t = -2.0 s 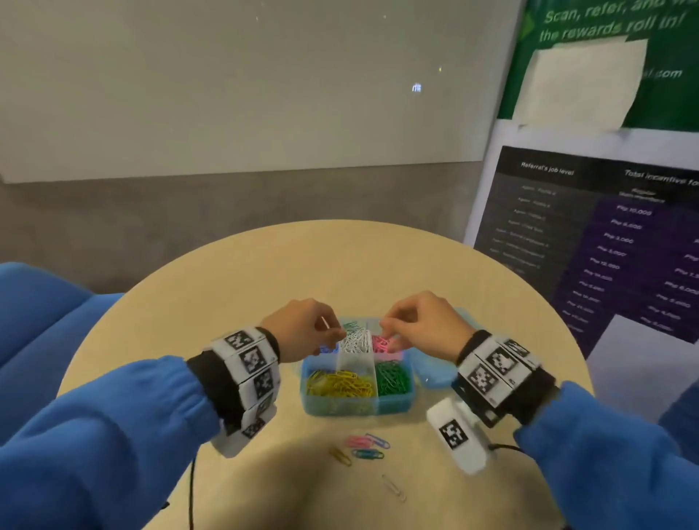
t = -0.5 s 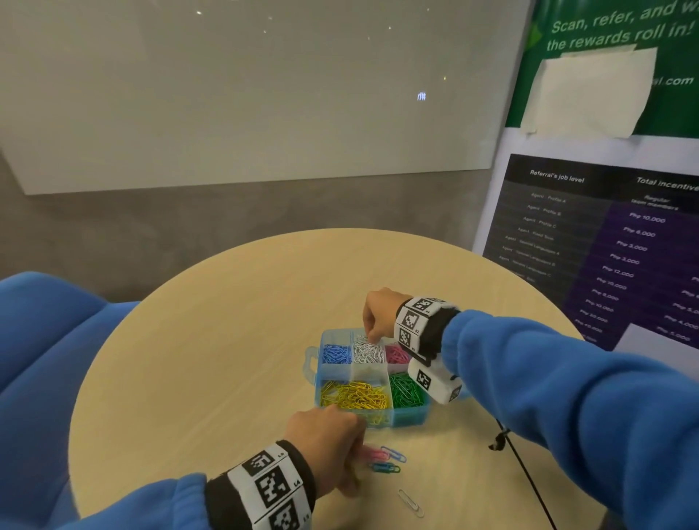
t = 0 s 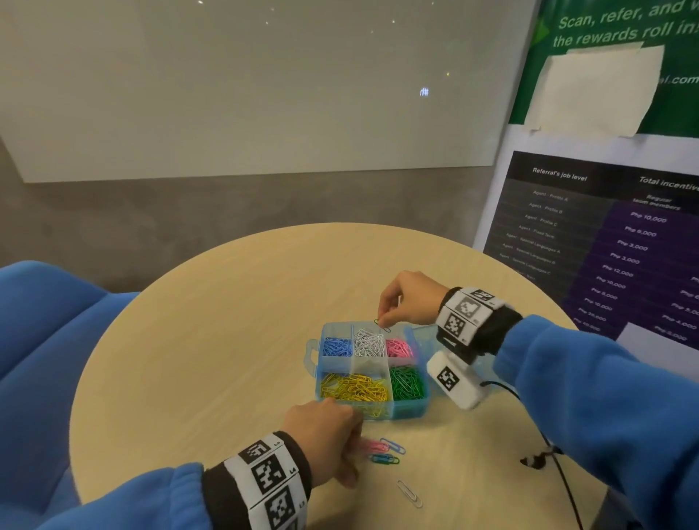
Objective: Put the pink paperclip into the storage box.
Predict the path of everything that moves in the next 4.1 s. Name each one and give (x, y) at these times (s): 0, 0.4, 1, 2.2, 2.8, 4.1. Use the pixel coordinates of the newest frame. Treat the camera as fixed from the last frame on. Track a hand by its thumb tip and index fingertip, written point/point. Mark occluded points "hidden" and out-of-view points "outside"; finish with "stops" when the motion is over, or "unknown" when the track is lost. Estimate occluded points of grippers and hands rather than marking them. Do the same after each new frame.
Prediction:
green paperclip: (386, 460) (386, 460) (386, 460) hidden hidden (369, 450)
blue paperclip: (393, 446) (393, 446) hidden hidden hidden (358, 446)
left hand: (353, 480)/(352, 441) (355, 475)/(349, 452) (352, 478)/(349, 461) (318, 458)/(335, 462) (358, 450)/(371, 459) (367, 412)/(390, 409)
right hand: (380, 325)/(382, 324) (401, 458)/(411, 442) (394, 433)/(394, 437) (383, 453)/(378, 449) (408, 434)/(394, 434) (419, 444)/(420, 450)

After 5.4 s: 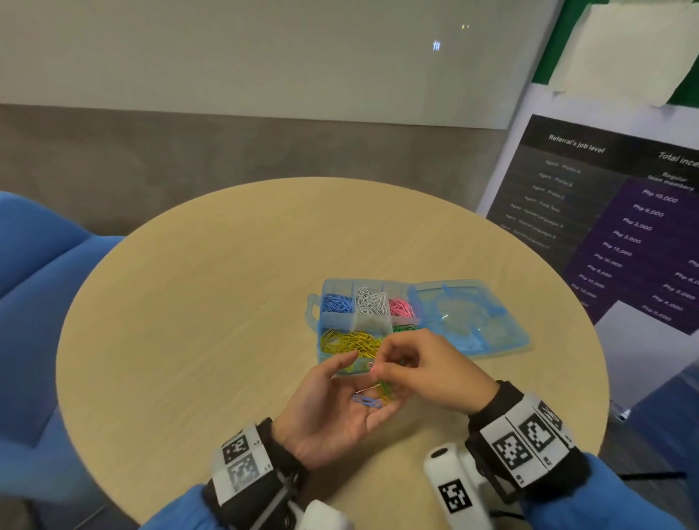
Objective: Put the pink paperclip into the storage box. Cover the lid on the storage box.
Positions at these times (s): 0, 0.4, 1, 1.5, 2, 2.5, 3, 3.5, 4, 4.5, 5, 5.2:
pink paperclip: (376, 373) (380, 353) hidden hidden hidden hidden hidden hidden hidden hidden hidden hidden
green paperclip: (383, 386) (383, 371) (382, 369) (383, 365) hidden hidden hidden hidden hidden hidden hidden hidden
translucent blue box lid: (467, 318) (467, 318) (467, 318) (467, 318) (467, 318) (467, 318) (467, 318) (467, 318) (467, 318) (471, 328) (543, 281) (486, 224)
left hand: (368, 357)/(404, 369) (389, 383)/(411, 377) (387, 379)/(410, 381) (386, 371)/(409, 378) (353, 340)/(401, 367) (369, 344)/(403, 369) (350, 332)/(399, 362) (355, 339)/(402, 364) (366, 352)/(406, 360) (368, 352)/(402, 357) (379, 342)/(409, 349) (374, 306)/(394, 314)
right hand: (372, 368)/(378, 374) (383, 358)/(385, 359) (408, 287)/(412, 288) (387, 360)/(384, 360) (393, 348)/(405, 352) (380, 361)/(383, 365) (356, 392)/(367, 387) (360, 246)/(358, 245) (453, 300)/(459, 290) (493, 379)/(494, 373) (533, 283)/(541, 287) (497, 289)/(478, 278)

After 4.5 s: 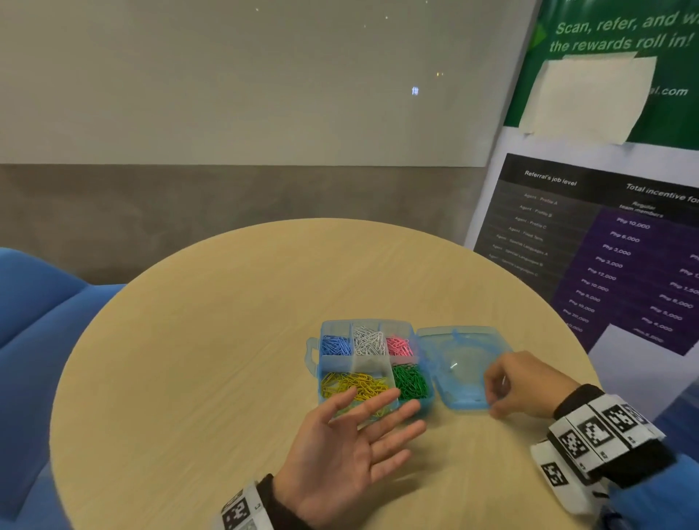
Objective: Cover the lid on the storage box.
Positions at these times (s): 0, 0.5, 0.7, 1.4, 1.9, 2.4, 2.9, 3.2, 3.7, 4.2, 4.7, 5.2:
translucent blue box lid: (467, 366) (554, 324) hidden (410, 356) (397, 370) (396, 367) (394, 358) (388, 358) (390, 364) (389, 365) (385, 374) (378, 365)
left hand: (369, 396)/(403, 398) (380, 386)/(409, 391) (373, 350)/(392, 356) (341, 343)/(347, 335) (354, 357)/(338, 311) (329, 405)/(360, 312) (329, 410)/(362, 319) (321, 410)/(362, 319) (331, 419)/(360, 325) (342, 411)/(365, 328) (326, 331)/(327, 327) (327, 332)/(334, 326)
right hand: (495, 415)/(495, 410) (522, 319)/(530, 323) (488, 332)/(470, 318) (426, 350)/(427, 330) (414, 378)/(416, 324) (417, 408)/(396, 311) (418, 407)/(383, 316) (417, 408)/(378, 316) (416, 413)/(372, 317) (414, 414)/(373, 319) (396, 369)/(387, 312) (397, 342)/(389, 332)

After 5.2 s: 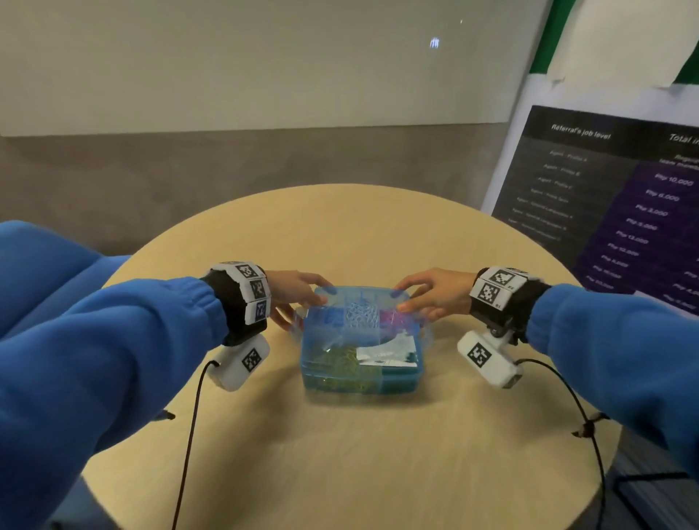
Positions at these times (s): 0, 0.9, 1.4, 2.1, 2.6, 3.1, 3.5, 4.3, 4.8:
left hand: (327, 300)/(335, 294) (306, 381)/(343, 294) (313, 387)/(349, 291) (329, 338)/(326, 271) (321, 322)/(306, 329) (319, 319)/(303, 328) (317, 318)/(296, 326) stops
right hand: (399, 310)/(392, 300) (398, 384)/(373, 300) (386, 388)/(365, 315) (385, 321)/(386, 280) (400, 330)/(424, 340) (401, 327)/(425, 336) (402, 328)/(422, 337) (401, 328)/(419, 337) (400, 329)/(416, 336)

